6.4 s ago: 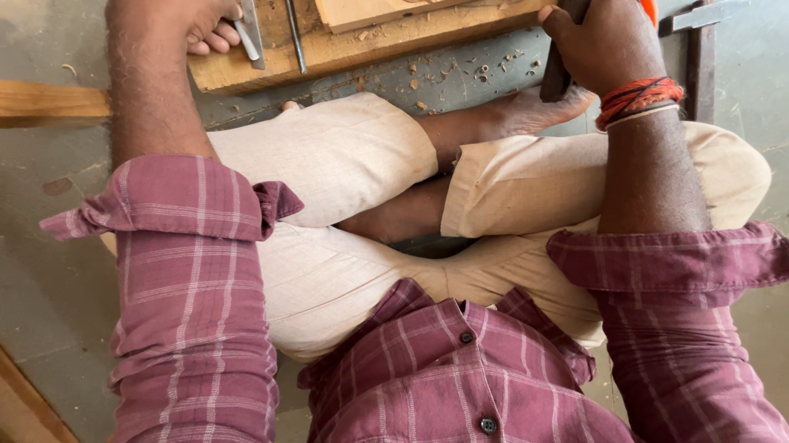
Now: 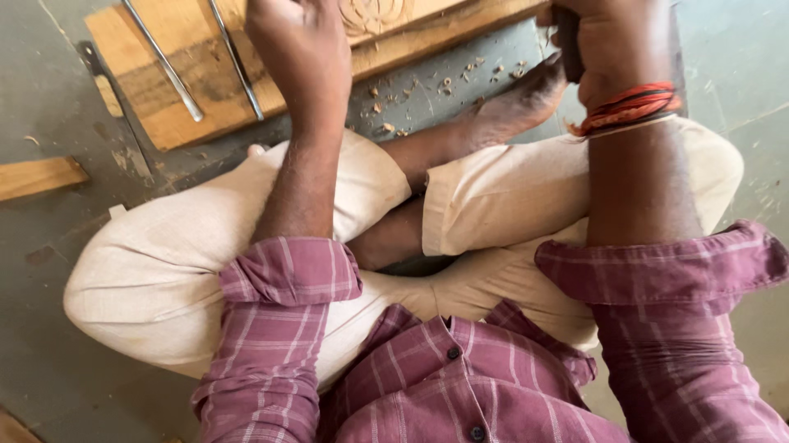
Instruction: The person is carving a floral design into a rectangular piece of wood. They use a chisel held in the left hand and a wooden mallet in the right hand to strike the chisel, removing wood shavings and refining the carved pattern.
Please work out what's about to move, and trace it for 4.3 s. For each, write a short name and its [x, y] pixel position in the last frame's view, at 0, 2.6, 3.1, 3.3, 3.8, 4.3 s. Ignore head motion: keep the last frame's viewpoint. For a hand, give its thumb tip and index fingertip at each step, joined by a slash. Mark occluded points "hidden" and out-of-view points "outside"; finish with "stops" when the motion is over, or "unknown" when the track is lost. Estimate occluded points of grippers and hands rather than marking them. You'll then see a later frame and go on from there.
dark wooden mallet stick: [568, 31] [522, 11] [522, 8] [526, 5] outside outside
right hand: outside/[558, 0] [498, 7]/[524, 9] [501, 8]/[527, 8] [506, 6]/outside [506, 29]/outside [533, 47]/[567, 26]

